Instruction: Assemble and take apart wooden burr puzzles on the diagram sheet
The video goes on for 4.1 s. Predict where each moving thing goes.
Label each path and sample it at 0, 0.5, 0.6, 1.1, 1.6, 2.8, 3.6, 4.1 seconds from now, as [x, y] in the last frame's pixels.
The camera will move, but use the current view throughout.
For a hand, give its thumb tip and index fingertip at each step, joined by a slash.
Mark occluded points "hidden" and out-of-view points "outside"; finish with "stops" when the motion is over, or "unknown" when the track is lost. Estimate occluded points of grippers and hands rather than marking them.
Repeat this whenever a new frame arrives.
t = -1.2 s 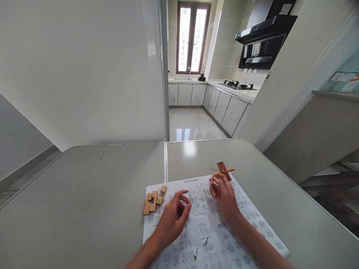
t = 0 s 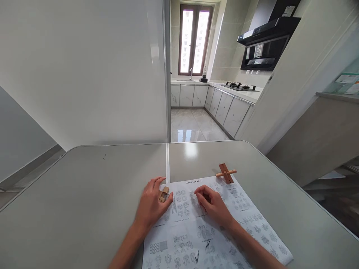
notched wooden burr piece: hidden hidden hidden [172, 215] [172, 210] [179, 195] [184, 202] [184, 203]
notched wooden burr piece: [160, 196] [167, 202] [169, 203] [178, 212] stops
notched wooden burr piece with marking: [165, 194] [170, 201] [170, 201] [184, 210] [184, 210] [195, 198] [194, 200] [192, 205]
left hand: [169, 193]/[167, 179] [177, 200]/[180, 189] [179, 198]/[181, 190] [178, 195]/[186, 191] [179, 231]/[180, 195] [177, 196]/[182, 186] [179, 193]/[180, 203] [181, 194]/[182, 202]
right hand: [197, 192]/[196, 197] [196, 193]/[195, 198] [196, 194]/[195, 199] [195, 197]/[194, 200] [191, 223]/[185, 200] [197, 204]/[191, 191] [194, 208]/[192, 189] [189, 217]/[192, 193]

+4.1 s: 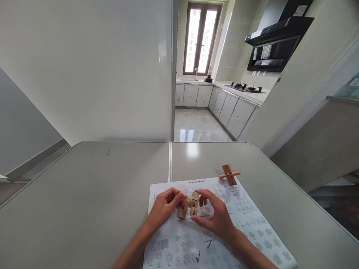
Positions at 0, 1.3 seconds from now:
left hand: [185, 193]/[185, 200] [198, 209]/[193, 213]

